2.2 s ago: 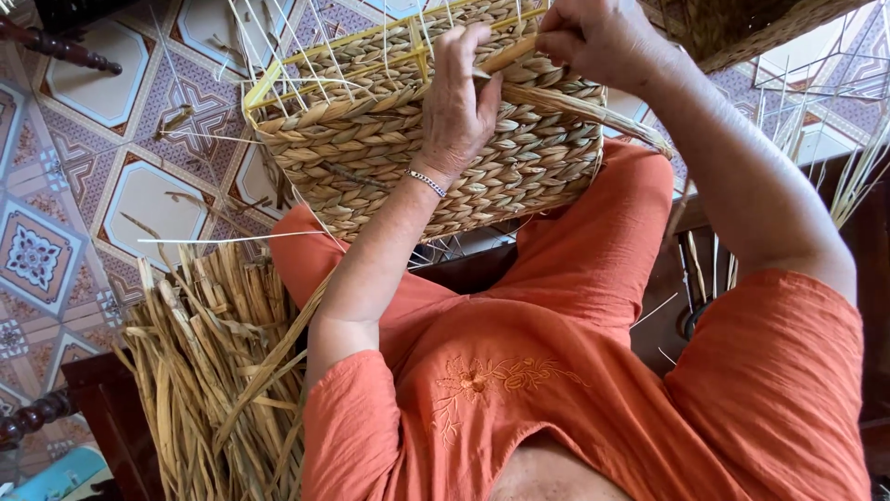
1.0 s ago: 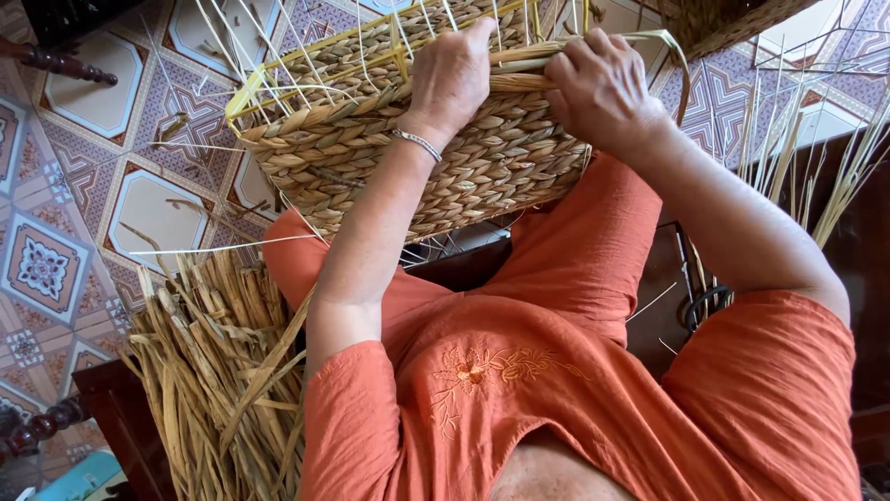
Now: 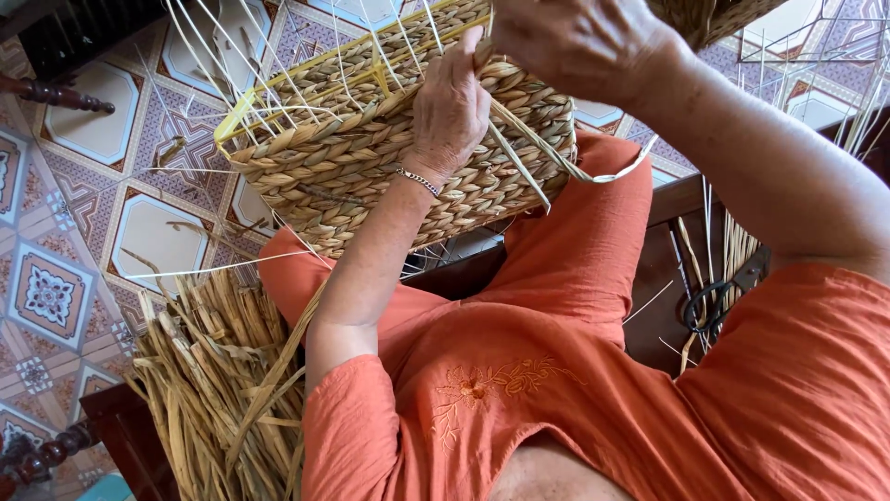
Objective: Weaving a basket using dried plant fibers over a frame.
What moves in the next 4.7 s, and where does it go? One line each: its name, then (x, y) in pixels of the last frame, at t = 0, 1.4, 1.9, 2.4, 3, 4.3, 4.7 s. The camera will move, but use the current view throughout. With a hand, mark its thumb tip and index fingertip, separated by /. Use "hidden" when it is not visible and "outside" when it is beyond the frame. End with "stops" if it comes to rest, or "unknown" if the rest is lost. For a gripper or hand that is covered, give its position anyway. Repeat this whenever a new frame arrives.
pale dried weaving strand: (556, 153) (520, 67) (530, 64) (517, 54) (460, 90) (535, 51) (582, 27)
left hand: (477, 81)/(476, 25) (485, 42)/(473, 39) (489, 45)/(496, 31) (545, 96)/(514, 75) (505, 74)/(498, 71) (553, 82)/(538, 64) (547, 49)/(539, 25)
right hand: (505, 25)/(510, 9) (528, 59)/(557, 58) (547, 84)/(556, 73) (545, 30)/(550, 33) (530, 54)/(573, 37) (582, 13)/(587, 14) (607, 19)/(586, 19)

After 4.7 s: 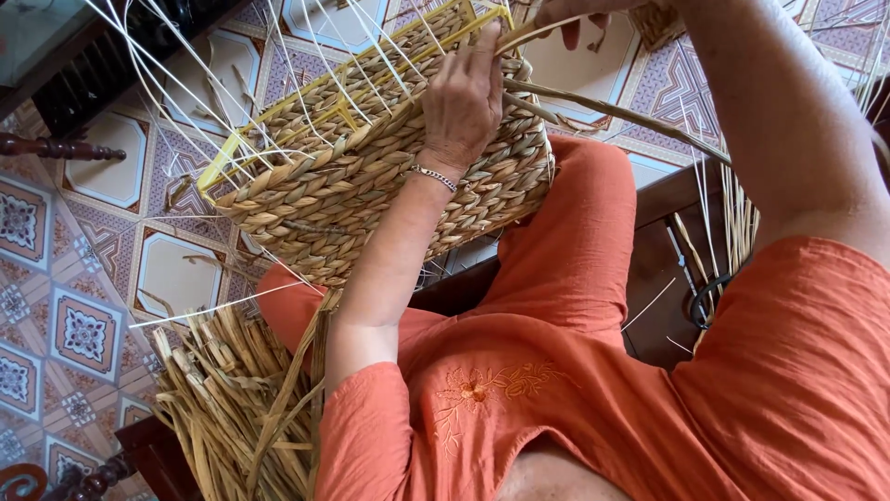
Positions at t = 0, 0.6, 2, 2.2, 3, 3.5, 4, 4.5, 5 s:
pale dried weaving strand: (535, 31) (497, 67) (457, 13) (461, 16) (353, 2) (402, 63) (514, 26) (540, 7) (543, 0)
left hand: (501, 59)/(491, 37) (486, 75)/(475, 69) (465, 47)/(443, 27) (468, 44)/(441, 27) (488, 71)/(484, 67) (463, 76)/(476, 60) (443, 89)/(457, 83) (503, 32)/(514, 20) (503, 28)/(510, 29)
right hand: (560, 18)/(542, 21) (497, 55)/(526, 28) (467, 57)/outside (512, 45)/(530, 30) (498, 41)/(495, 21) (528, 16)/(534, 7) outside outside unknown

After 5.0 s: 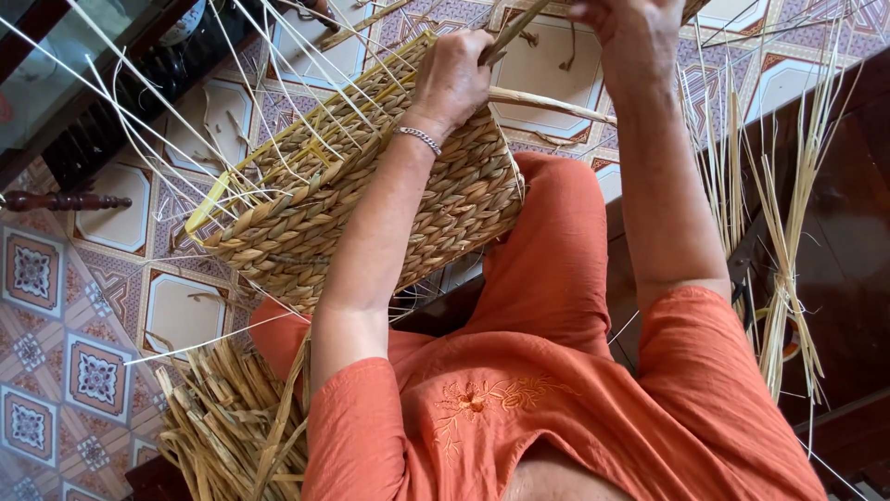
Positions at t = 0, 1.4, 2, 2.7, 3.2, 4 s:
woven rectangular basket: (362, 181) (364, 168) (366, 170) (360, 179) (361, 180) (342, 184)
pale dried weaving strand: (517, 28) (371, 131) (320, 111) (443, 203) (460, 209) (510, 191)
left hand: (482, 55)/(489, 56) (471, 51)/(467, 58) (472, 58)/(463, 62) (456, 67)/(451, 62) (450, 48)/(439, 53) (481, 128)/(485, 102)

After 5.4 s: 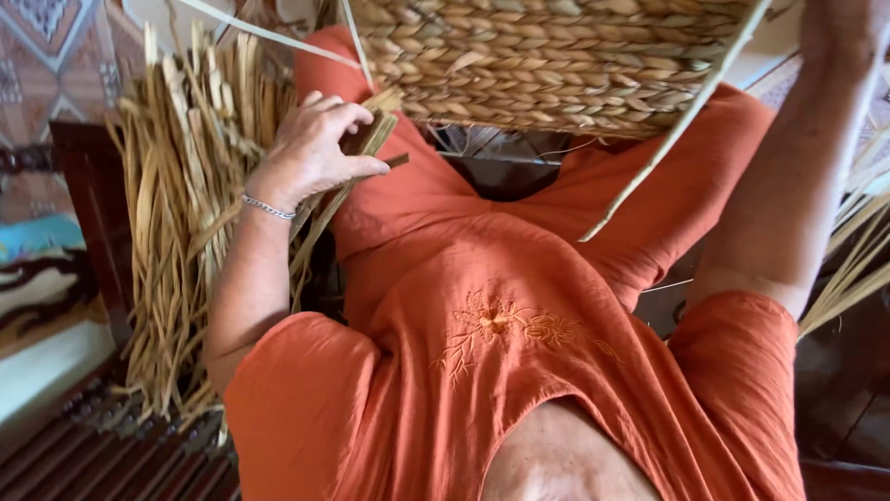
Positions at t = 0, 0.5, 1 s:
long brown dried fiber strips: (341, 188) (285, 147) outside
left hand: (387, 166)/(371, 121) (382, 119)/(397, 94) outside

